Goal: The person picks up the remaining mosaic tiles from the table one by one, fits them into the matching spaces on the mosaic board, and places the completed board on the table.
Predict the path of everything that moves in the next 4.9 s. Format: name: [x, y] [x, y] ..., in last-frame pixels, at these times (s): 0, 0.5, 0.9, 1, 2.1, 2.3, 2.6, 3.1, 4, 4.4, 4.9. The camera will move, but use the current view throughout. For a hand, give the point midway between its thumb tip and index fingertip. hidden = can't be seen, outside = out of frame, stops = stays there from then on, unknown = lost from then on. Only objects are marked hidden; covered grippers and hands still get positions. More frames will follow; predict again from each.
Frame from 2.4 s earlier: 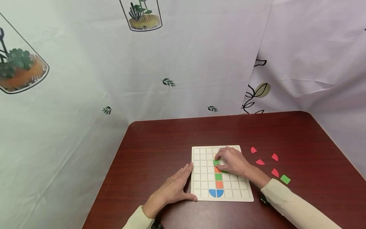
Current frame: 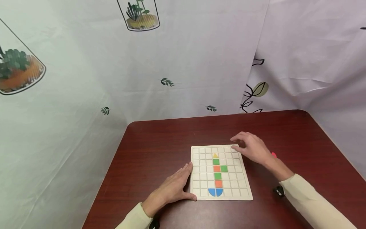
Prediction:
red quarter-circle tile: [252, 149] [252, 149] [252, 149] [252, 149] [252, 149] [252, 149] [252, 149] [253, 149] [251, 148] [247, 146] [241, 148]
right hand: [231, 146] [252, 143] [256, 146] [255, 147] [252, 150] [251, 150] [251, 150] [252, 151] [250, 150] [246, 149] [239, 151]

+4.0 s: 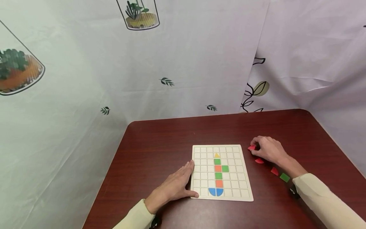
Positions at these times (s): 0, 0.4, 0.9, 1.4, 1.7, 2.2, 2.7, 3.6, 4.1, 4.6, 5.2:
red quarter-circle tile: [252, 148] [247, 146] [242, 148] [231, 154] [227, 158] [224, 160] stops
right hand: [251, 149] [246, 149] [240, 150] [230, 157] [225, 161] [223, 164] [222, 164] [222, 162] [222, 164] [222, 163] [226, 152]

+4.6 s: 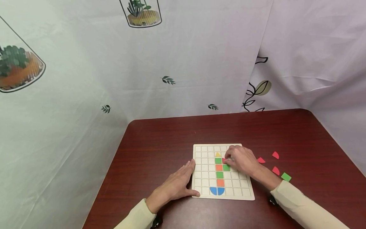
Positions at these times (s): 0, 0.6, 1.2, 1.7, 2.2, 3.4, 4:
right hand: [223, 162] [227, 152] [239, 143] [253, 138] [264, 142] [277, 156] [275, 156]

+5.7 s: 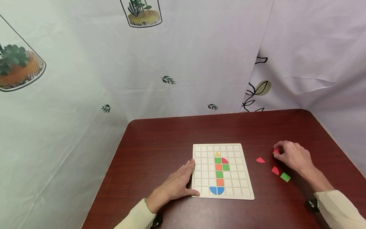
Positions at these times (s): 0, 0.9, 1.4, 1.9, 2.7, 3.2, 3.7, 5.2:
red quarter-circle tile: [276, 151] [269, 148] [259, 150] [247, 152] [235, 165] [233, 167] stops
right hand: [276, 153] [268, 149] [257, 150] [246, 154] [232, 166] [229, 169] [229, 169] [245, 148]

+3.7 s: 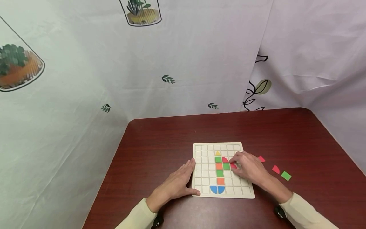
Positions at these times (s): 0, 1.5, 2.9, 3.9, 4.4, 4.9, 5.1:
right hand: [230, 168] [245, 147] [281, 163] [285, 176] stops

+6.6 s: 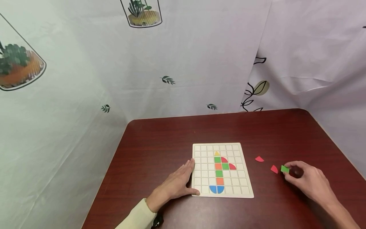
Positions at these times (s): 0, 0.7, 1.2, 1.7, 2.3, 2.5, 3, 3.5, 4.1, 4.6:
green square tile: [285, 169] [259, 154] [241, 148] [221, 151] [212, 163] [211, 166] stops
right hand: [285, 173] [259, 158] [240, 151] [220, 154] [210, 166] [210, 168] [209, 169] [209, 169] [211, 167] [233, 150]

